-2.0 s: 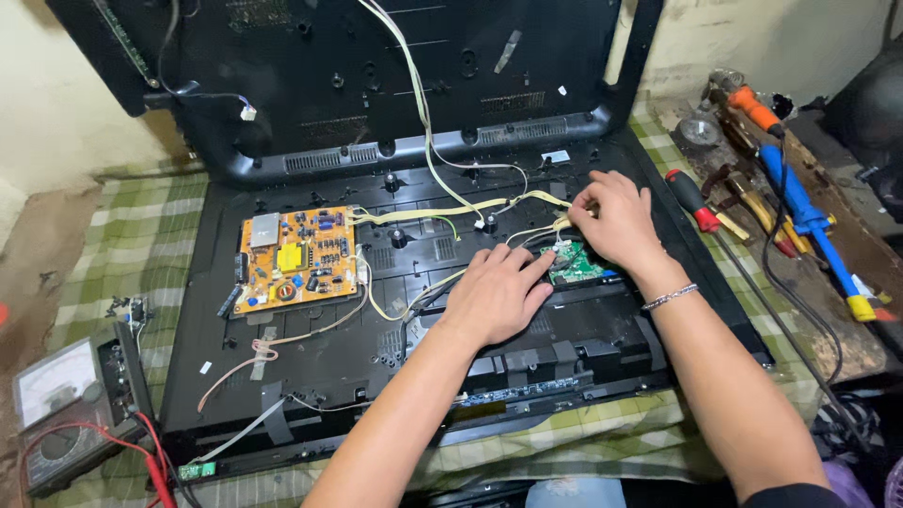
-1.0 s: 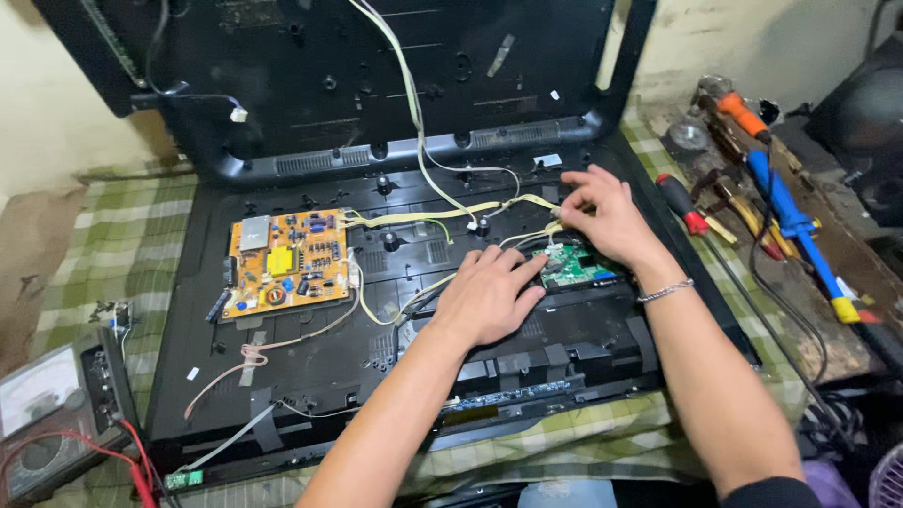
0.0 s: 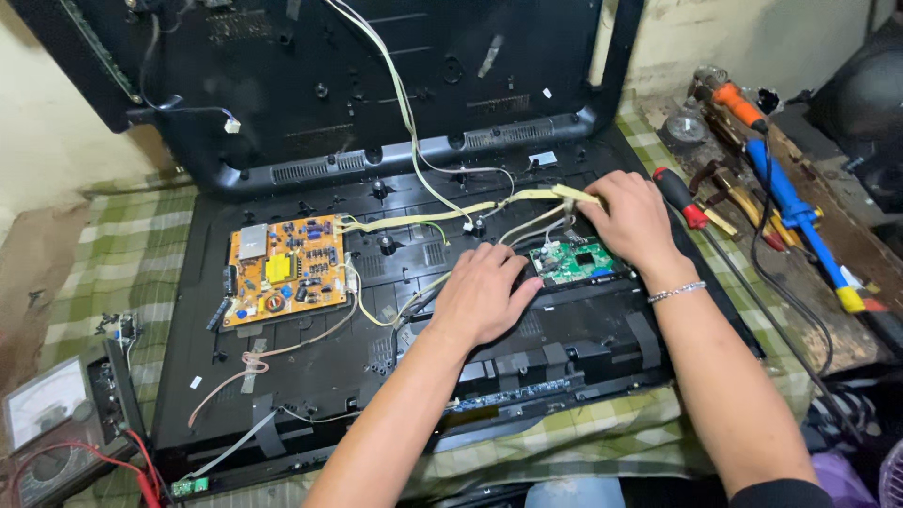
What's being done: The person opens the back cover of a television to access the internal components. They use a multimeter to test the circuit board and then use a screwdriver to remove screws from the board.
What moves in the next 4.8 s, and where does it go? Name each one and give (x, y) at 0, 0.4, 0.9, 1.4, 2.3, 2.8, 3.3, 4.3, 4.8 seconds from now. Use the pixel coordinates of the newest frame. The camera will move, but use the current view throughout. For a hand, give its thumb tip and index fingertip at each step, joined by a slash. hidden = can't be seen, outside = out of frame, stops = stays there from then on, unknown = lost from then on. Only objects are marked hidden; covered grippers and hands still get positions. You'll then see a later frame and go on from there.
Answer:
left hand: (536, 283)/(525, 264) (539, 287)/(531, 258) (539, 291)/(536, 265) (542, 295)/(545, 261) (574, 231)/(569, 218) (593, 192)/(579, 196) (599, 190)/(583, 193) (595, 186)/(588, 197) (594, 190)/(585, 203)
right hand: (580, 207)/(587, 200) (565, 236)/(549, 240) (551, 246)/(554, 238) (545, 240)/(551, 236) (601, 202)/(605, 210) (604, 219)/(601, 208) (606, 221)/(601, 211) (605, 222)/(604, 209) (601, 221)/(604, 203)

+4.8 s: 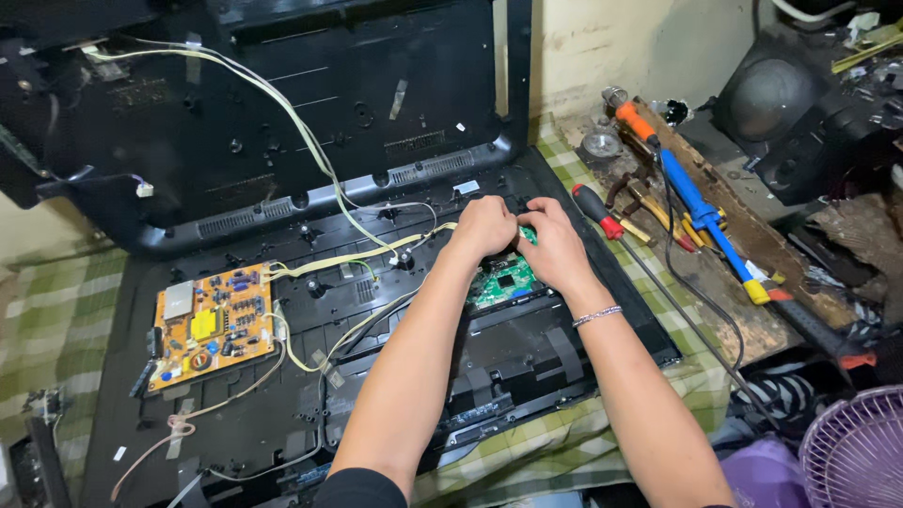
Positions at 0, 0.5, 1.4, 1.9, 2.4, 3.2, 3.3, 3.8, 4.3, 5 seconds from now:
left hand: (510, 215)/(505, 227) (514, 217)/(510, 221) (265, 356)/(268, 349) (300, 376)/(311, 368) (298, 372)/(297, 373) (291, 382)/(296, 383) (291, 380)/(295, 380) (293, 380)/(294, 372) (332, 327)/(329, 308) (504, 235)/(500, 233)
right hand: (518, 243)/(520, 226) (520, 242)/(518, 227) (513, 239)/(515, 220) (514, 236)/(507, 226) (513, 237)/(514, 231) (529, 224)/(523, 219) (526, 230)/(520, 223) (522, 234)/(517, 228) (550, 227)/(533, 231) (522, 243)/(528, 231)

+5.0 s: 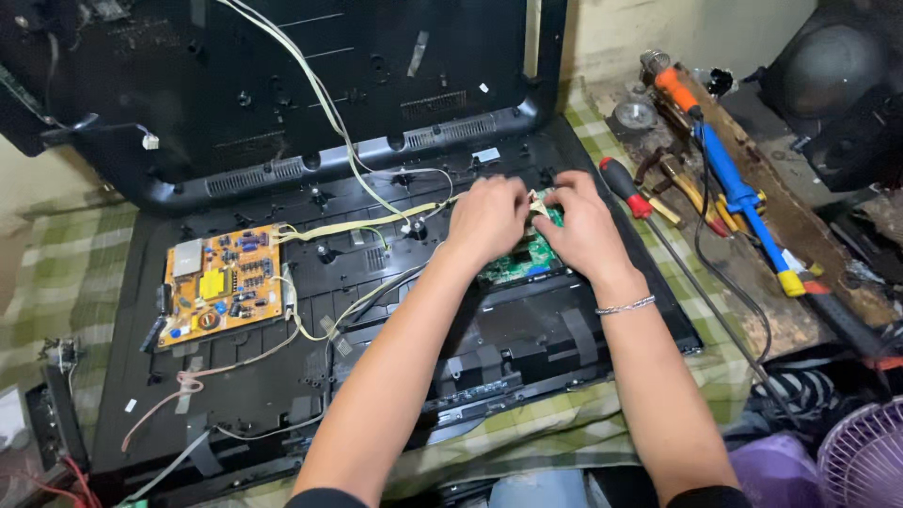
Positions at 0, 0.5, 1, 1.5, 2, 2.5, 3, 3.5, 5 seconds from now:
left hand: (524, 212)/(520, 210) (539, 251)/(529, 220) (536, 253)/(533, 216) (546, 258)/(538, 227) (548, 258)/(542, 228) (548, 260)/(541, 228) (436, 267)/(436, 248) (427, 274)/(422, 266) (422, 278)/(422, 272)
right hand: (542, 221)/(549, 209) (545, 206)/(553, 207) (545, 201)/(554, 207) (547, 202)/(558, 206) (545, 201)/(556, 208) (547, 190)/(565, 194) (527, 220)/(509, 209) (514, 234)/(516, 235) (519, 176)/(528, 180)

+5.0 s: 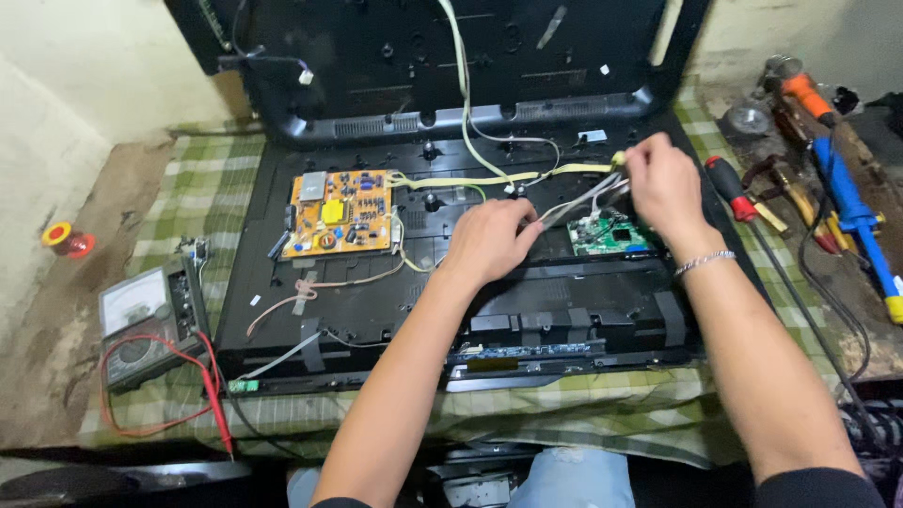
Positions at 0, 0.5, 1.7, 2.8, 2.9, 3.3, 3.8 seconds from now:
left hand: (531, 230)/(529, 227) (502, 249)/(484, 256) (660, 264)/(634, 212) (661, 257)/(632, 212) (661, 258)/(633, 212) (662, 258)/(633, 212) (641, 197)/(628, 201)
right hand: (627, 156)/(634, 161) (637, 153)/(626, 139) (647, 179)/(644, 172) (637, 158)/(639, 155) (637, 154)/(635, 146) (642, 177)/(641, 164) (637, 178)/(641, 170)

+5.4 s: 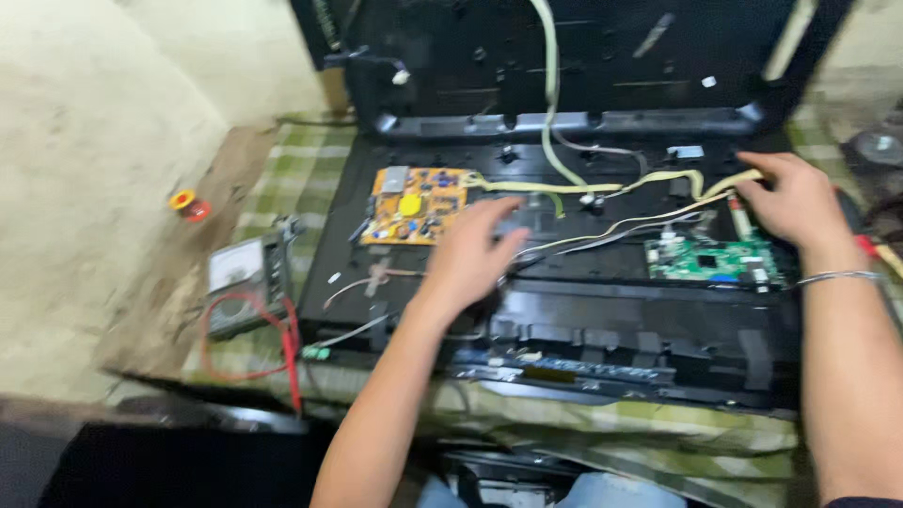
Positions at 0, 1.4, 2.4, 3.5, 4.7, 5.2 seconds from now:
long screwdriver with red and black handle: (865, 250) hidden (249, 124) (222, 114) (240, 90) (220, 124)
pale yellow ribbon cable: (607, 188) (565, 189) stops
left hand: (523, 233)/(521, 201) (330, 226)/(341, 213) (330, 197)/(336, 183) (326, 198)/(330, 205) (314, 181)/(309, 201) (313, 179)/(307, 186)
right hand: (740, 182)/(739, 157) (633, 152)/(650, 154) (237, 124)/(231, 107) (223, 127)/(231, 116) (202, 12)/(226, 20) (173, 34)/(196, 57)

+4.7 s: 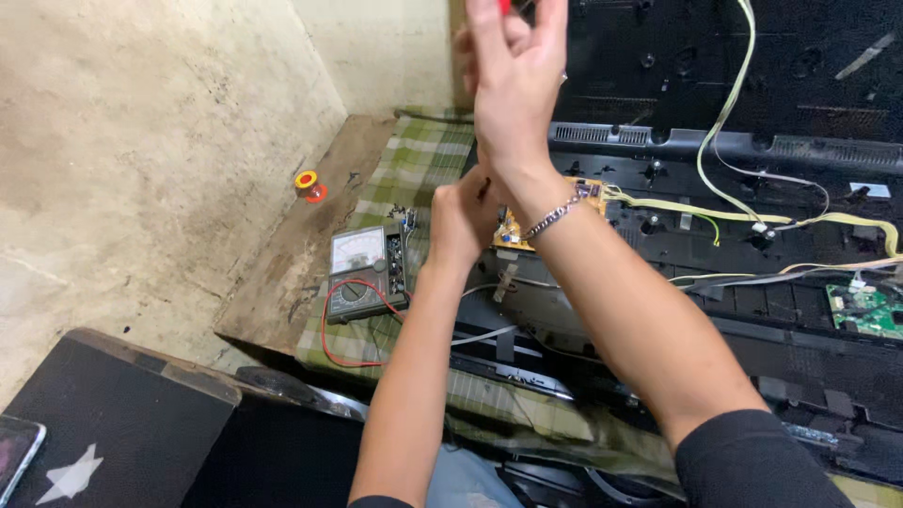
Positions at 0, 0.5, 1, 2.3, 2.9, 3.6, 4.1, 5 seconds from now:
long screwdriver with red and black handle: (495, 78) (471, 109) (462, 99) (614, 97) (629, 81) (675, 77) (666, 82) (640, 91)
left hand: (492, 177)/(481, 197) (496, 176)/(482, 181) (496, 177)/(473, 187) (435, 199)/(432, 197) (458, 170)/(461, 159) (610, 152)/(613, 128) (640, 142)/(630, 158) (627, 140)/(619, 146)
right hand: outside/(496, 4) (464, 15)/(458, 41) (444, 111)/(454, 71) (600, 19)/(588, 47) outside outside outside outside

